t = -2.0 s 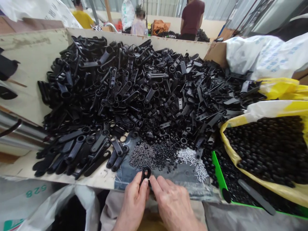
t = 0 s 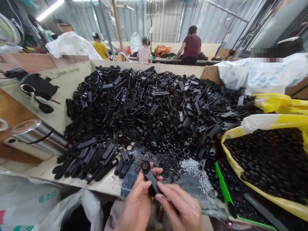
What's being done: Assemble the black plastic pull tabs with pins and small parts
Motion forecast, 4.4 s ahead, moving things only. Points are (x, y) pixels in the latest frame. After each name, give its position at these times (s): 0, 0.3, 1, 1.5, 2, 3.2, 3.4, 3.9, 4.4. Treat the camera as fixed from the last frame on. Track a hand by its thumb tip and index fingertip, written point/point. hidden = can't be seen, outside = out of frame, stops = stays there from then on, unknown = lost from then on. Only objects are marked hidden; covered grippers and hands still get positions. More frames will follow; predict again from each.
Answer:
black plastic pull tab with ring end: (149, 179) (151, 177) (160, 187) (165, 181) (115, 171) (123, 160) stops
black plastic pull tab with ring end: hidden hidden hidden hidden hidden hidden hidden (133, 152) (155, 190)
thin metal pick tool: hidden hidden (169, 178) (146, 166) (126, 155) (126, 144) (126, 148) (146, 146) (171, 142)
left hand: (149, 179)/(151, 166) (151, 174)/(153, 165) (158, 200)/(159, 184) (157, 191)/(165, 195) (117, 180)/(114, 168) (122, 172)/(126, 167) (122, 171)/(126, 169) (120, 169)/(122, 165) (160, 185)/(164, 185)
right hand: (163, 195)/(157, 186) (159, 194)/(155, 186) (155, 190)/(159, 194) (160, 179)/(162, 182) (119, 161)/(120, 148) (130, 145)/(130, 149) (132, 148)/(132, 153) (143, 162)/(142, 162) (175, 148)/(174, 148)

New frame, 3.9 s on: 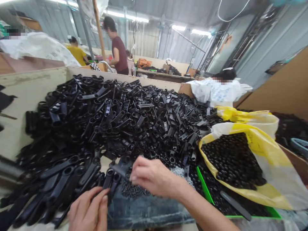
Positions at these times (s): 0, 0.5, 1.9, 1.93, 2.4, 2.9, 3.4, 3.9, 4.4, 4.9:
black plastic pull tab with ring end: (120, 171) (147, 213) (149, 214) (149, 215) (156, 228) (142, 226) outside outside (136, 200) (139, 193)
thin metal pick tool: (134, 161) (159, 154) (169, 211) (169, 211) (171, 208) (160, 204) (157, 209) (158, 209) (167, 201) hidden
left hand: (104, 196)/(106, 190) (152, 206)/(155, 203) (155, 218)/(149, 200) (155, 218)/(150, 201) (157, 230)/(165, 221) (154, 226)/(141, 209) (149, 227)/(143, 214) outside/(152, 228) (131, 204)/(135, 202) (138, 195)/(139, 192)
right hand: (132, 182)/(130, 182) (163, 160)/(162, 160) (158, 205)/(152, 205) (158, 206)/(152, 206) (159, 221)/(155, 208) (150, 208)/(141, 206) (146, 221)/(138, 211) (148, 227)/(138, 217) (157, 204)/(152, 205) (169, 196)/(165, 199)

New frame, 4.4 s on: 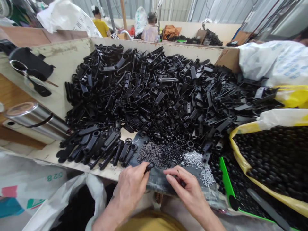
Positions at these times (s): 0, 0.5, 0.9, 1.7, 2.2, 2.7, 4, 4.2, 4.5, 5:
black plastic pull tab with ring end: (148, 168) (151, 164) (137, 172) (139, 176) (143, 172) (144, 172) (147, 175) (147, 173) (147, 171) (146, 174)
thin metal pick tool: (179, 177) hidden hidden (169, 171) (169, 170) (173, 180) hidden hidden hidden hidden
left hand: (144, 170)/(148, 169) (151, 164)/(152, 163) (151, 166)/(148, 168) (152, 172)/(150, 176) (157, 171)/(152, 172) (157, 168)/(153, 171) (152, 180)/(152, 173) (151, 177)/(151, 169) (152, 174)/(152, 167) (151, 170)/(149, 165)
right hand: (168, 177)/(163, 176) (182, 174)/(176, 175) (174, 172)/(171, 175) (154, 174)/(152, 178) (155, 172)/(155, 176) (159, 177)/(156, 175) (154, 176)/(149, 181) (153, 173)/(150, 175) (152, 170)/(150, 174) (156, 173)/(149, 171)

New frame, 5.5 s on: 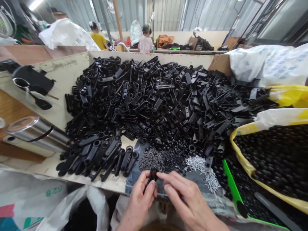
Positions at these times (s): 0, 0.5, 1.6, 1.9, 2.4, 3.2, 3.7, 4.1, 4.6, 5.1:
black plastic pull tab with ring end: (151, 181) (151, 179) (150, 183) (151, 185) (141, 182) (168, 182) (145, 175) (151, 173) (153, 172) (149, 172)
flat black plastic cover plate: hidden hidden hidden hidden hidden (182, 187) (155, 186) (154, 177) (155, 176) hidden
thin metal pick tool: hidden (156, 181) (158, 187) (158, 188) (198, 183) hidden hidden hidden hidden (162, 190)
left hand: (157, 179)/(156, 177) (156, 178)/(155, 176) (160, 183)/(153, 178) (160, 183)/(154, 180) (150, 176)/(146, 176) (172, 173)/(166, 169) (155, 170)/(149, 162) (150, 171)/(153, 163) (155, 170)/(156, 167) (154, 169)/(153, 166)
right hand: (168, 186)/(157, 177) (169, 182)/(160, 184) (160, 194)/(161, 195) (169, 193)/(163, 194) (204, 186)/(195, 180) (189, 184)/(185, 186) (166, 189)/(156, 179) (161, 188)/(156, 177) (162, 187)/(156, 175) (161, 190)/(157, 179)

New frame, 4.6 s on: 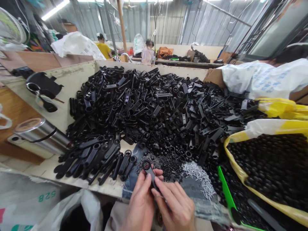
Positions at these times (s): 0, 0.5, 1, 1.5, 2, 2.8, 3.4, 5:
black plastic pull tab with ring end: (151, 176) (147, 176) (158, 181) (160, 185) (165, 187) (114, 154) (117, 154) hidden
thin metal pick tool: hidden (159, 194) (169, 174) (183, 180) hidden hidden hidden (187, 199)
left hand: (153, 173)/(154, 171) (152, 172)/(151, 170) (163, 185)/(163, 183) (160, 190)/(163, 189) (163, 193)/(166, 197) (113, 166)/(119, 161) (115, 167)/(119, 161) unknown
right hand: (159, 191)/(154, 179) (158, 193)/(155, 183) (157, 180)/(158, 181) (163, 184)/(163, 184) (165, 188)/(166, 185) (140, 142)/(137, 142) (147, 137)/(149, 140) (174, 189)/(166, 184)

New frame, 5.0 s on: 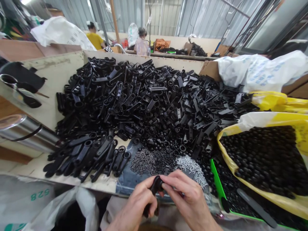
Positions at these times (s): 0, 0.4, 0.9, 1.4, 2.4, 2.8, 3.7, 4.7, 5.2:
black plastic pull tab with ring end: (154, 191) (153, 194) (158, 207) (161, 204) (150, 199) (140, 182) (150, 172) (147, 177) (153, 183)
thin metal pick tool: (179, 192) hidden hidden hidden (171, 192) hidden hidden (181, 180) (182, 194)
right hand: (166, 183)/(158, 179) (166, 191)/(156, 186) (166, 206)/(156, 193) (165, 203)/(157, 188) (158, 195)/(150, 184) (169, 177)/(167, 181) (172, 178)/(169, 182) (162, 179)/(161, 183) (168, 185)/(163, 182)

